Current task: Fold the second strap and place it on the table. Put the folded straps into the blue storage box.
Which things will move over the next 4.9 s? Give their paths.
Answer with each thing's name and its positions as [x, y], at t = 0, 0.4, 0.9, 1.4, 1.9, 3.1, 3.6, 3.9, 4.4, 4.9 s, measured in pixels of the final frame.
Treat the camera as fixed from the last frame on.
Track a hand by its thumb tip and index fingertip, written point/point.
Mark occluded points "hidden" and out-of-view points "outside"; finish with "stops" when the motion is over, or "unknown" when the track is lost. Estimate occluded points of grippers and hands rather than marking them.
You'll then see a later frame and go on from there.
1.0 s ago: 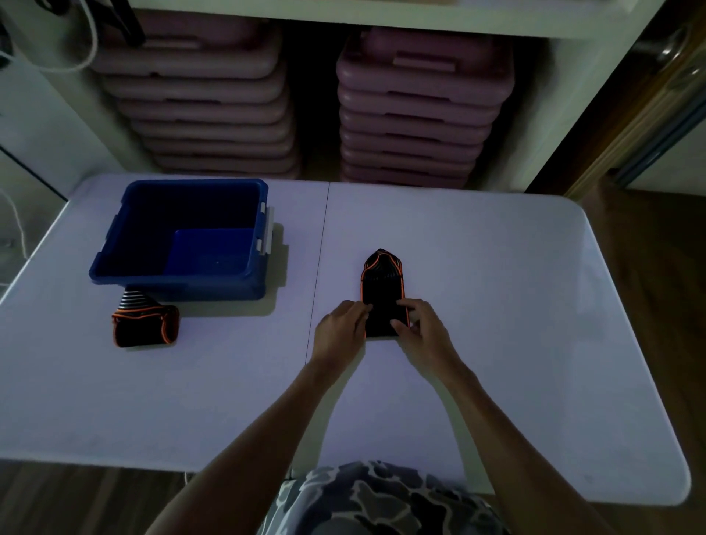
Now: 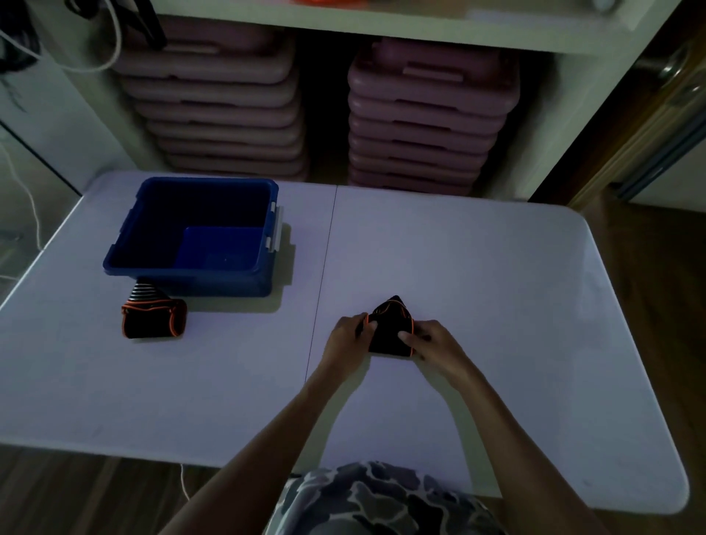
black strap with orange trim: [390, 329] [375, 310] [148, 221] [118, 250] [120, 247] [57, 232] stops
black strap with orange trim: [153, 315] [153, 315] [153, 315] [153, 315] [153, 315] [121, 327] [204, 218] [177, 223] [173, 228] [176, 229]
left hand: [374, 324]/[370, 336] [361, 330]/[359, 308] [112, 261]/[101, 254] [110, 258]/[121, 253] [107, 260]/[115, 252] [114, 345]/[104, 325] [118, 250]/[121, 245] [119, 253]/[109, 240] [112, 255]/[115, 242] [115, 253]/[118, 244]
right hand: [399, 334]/[403, 347] [391, 320]/[395, 307] [181, 236]/[191, 217] [163, 271]/[166, 256] [161, 260]/[166, 251] [139, 327]/[126, 313] [210, 214]/[205, 205] [177, 226]/[180, 219] [167, 238]/[174, 222] [170, 241]/[173, 221]

